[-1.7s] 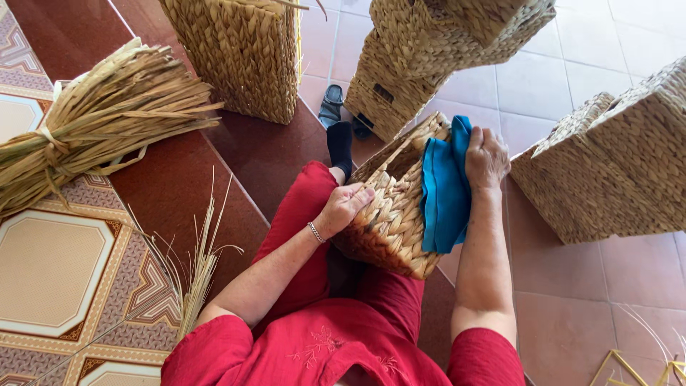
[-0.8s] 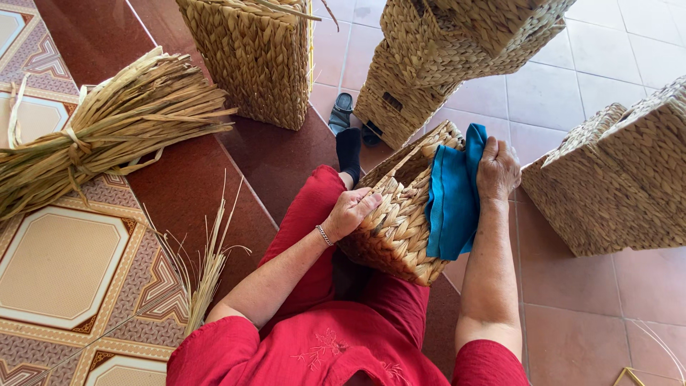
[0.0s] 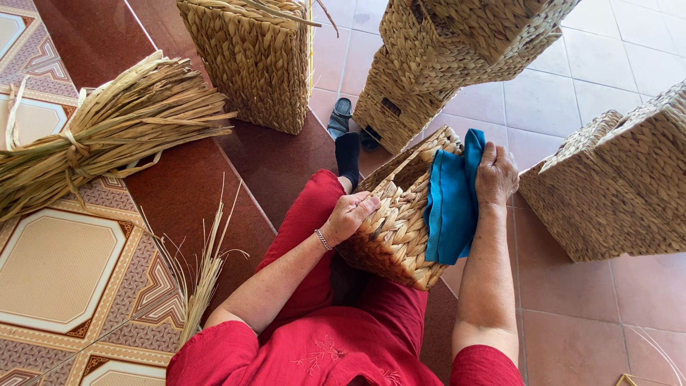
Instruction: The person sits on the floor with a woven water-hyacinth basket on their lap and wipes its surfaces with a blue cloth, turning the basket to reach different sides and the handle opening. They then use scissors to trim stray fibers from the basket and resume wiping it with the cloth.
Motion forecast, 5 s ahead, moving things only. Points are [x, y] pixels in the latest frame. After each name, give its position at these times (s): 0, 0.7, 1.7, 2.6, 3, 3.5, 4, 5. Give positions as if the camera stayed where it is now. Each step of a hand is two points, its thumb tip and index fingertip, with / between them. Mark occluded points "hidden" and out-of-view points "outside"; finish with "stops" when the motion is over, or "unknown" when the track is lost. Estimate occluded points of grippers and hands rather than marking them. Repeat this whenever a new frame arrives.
woven water-hyacinth basket: [411, 210] [410, 207] [414, 204] [422, 212] [425, 204] [420, 205] [443, 194] [413, 203]
blue cloth: [453, 199] [447, 207] [437, 217] [455, 215] [437, 227] [448, 217] [407, 227] [451, 228]
left hand: [375, 198]/[375, 212] [373, 193]/[372, 210] [376, 195]/[384, 209] [381, 202]/[386, 217] [386, 207]/[388, 221] [376, 194]/[388, 207] [375, 194]/[386, 214] [388, 208]/[392, 217]
right hand: [490, 141]/[489, 150] [429, 202]/[460, 175] [434, 202]/[441, 187] [460, 192]/[466, 176] [434, 231]/[440, 211] [446, 202]/[454, 185] [405, 187]/[409, 169] [438, 207]/[455, 183]

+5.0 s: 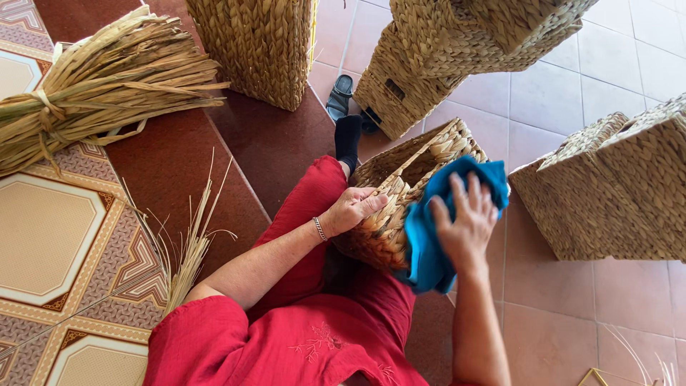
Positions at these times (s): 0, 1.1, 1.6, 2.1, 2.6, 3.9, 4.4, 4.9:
woven water-hyacinth basket: [407, 193] [429, 177] [429, 177] [431, 177] [436, 179] [399, 226] stops
blue cloth: [445, 223] [412, 223] [412, 223] [414, 224] [420, 236] hidden hidden [483, 274]
left hand: [383, 199]/[386, 208] [380, 187]/[379, 199] [379, 190]/[380, 197] [378, 192]/[381, 171] [396, 252]/[400, 223] unknown
right hand: [433, 201]/[454, 177] [384, 240]/[392, 220] [387, 241]/[396, 222] [382, 247]/[398, 224] [441, 220]/[476, 196] unknown

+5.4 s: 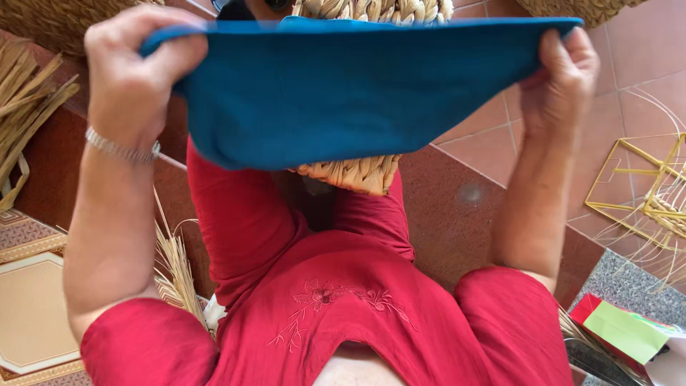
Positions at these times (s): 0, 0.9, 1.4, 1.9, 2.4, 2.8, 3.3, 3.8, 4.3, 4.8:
blue cloth: [343, 86] [352, 70] [343, 66] outside [391, 83] [311, 97] [320, 94] [348, 60] [360, 30] [348, 98]
left hand: [202, 56]/[199, 40] [275, 53]/[304, 64] [234, 47]/[245, 20] [217, 71]/[172, 11] [281, 198]/[289, 193] [224, 102]/[242, 81] [253, 83]/[242, 64] [271, 80]/[262, 61] [301, 111]/[326, 56] [315, 150]/[314, 126]
right hand: [547, 36]/[547, 37] [459, 46]/[421, 46] [455, 35]/[442, 23] outside [564, 54]/[538, 13] [310, 183]/[287, 112] [380, 82]/[411, 57] [415, 12]/outside [390, 111]/[379, 107] [378, 125]/[391, 104]

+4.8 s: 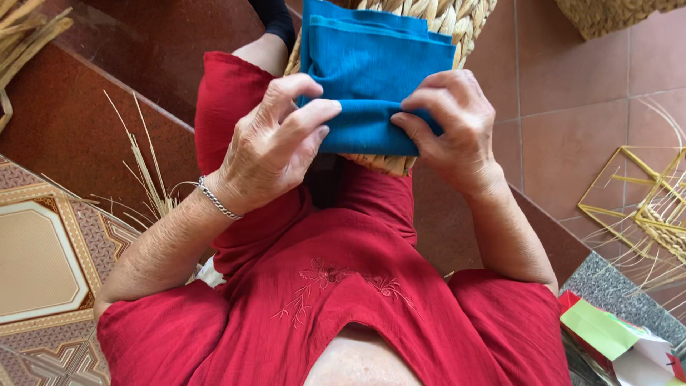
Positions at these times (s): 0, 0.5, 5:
woven water-hyacinth basket: [429, 27] [429, 27] [345, 88]
blue cloth: [370, 80] [372, 97] [332, 23]
left hand: [328, 132]/[332, 106] [335, 134]/[336, 97] [264, 67]/[295, 88]
right hand: [397, 113]/[414, 92] [403, 127]/[413, 101] [344, 46]/[325, 2]

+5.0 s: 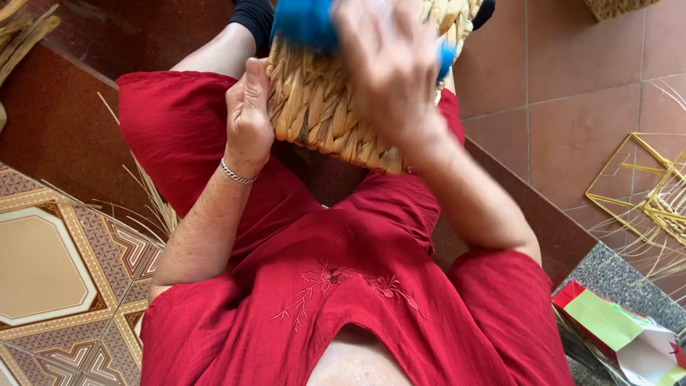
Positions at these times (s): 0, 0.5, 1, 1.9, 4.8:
woven water-hyacinth basket: [343, 86] [363, 83] [344, 77] [376, 35] [354, 121]
blue cloth: [327, 24] [400, 53] outside [366, 142] hidden
left hand: [258, 67]/[292, 86] [285, 71]/[307, 81] [250, 41]/[280, 30] [286, 92]/[305, 90] [293, 116]/[298, 133]
right hand: [340, 47]/[319, 3] [420, 64]/[419, 40] outside [387, 156]/[389, 136] unknown

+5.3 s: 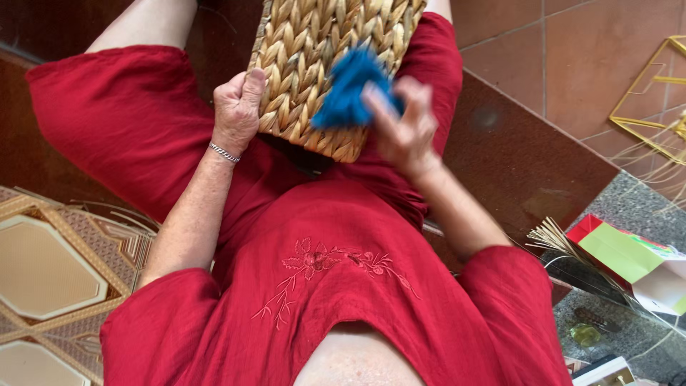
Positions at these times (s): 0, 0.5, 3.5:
woven water-hyacinth basket: [322, 64] [319, 70] [321, 84]
blue cloth: [354, 91] hidden [384, 22]
left hand: [257, 71]/[269, 88] [253, 72]/[272, 90] [279, 85]/[287, 77]

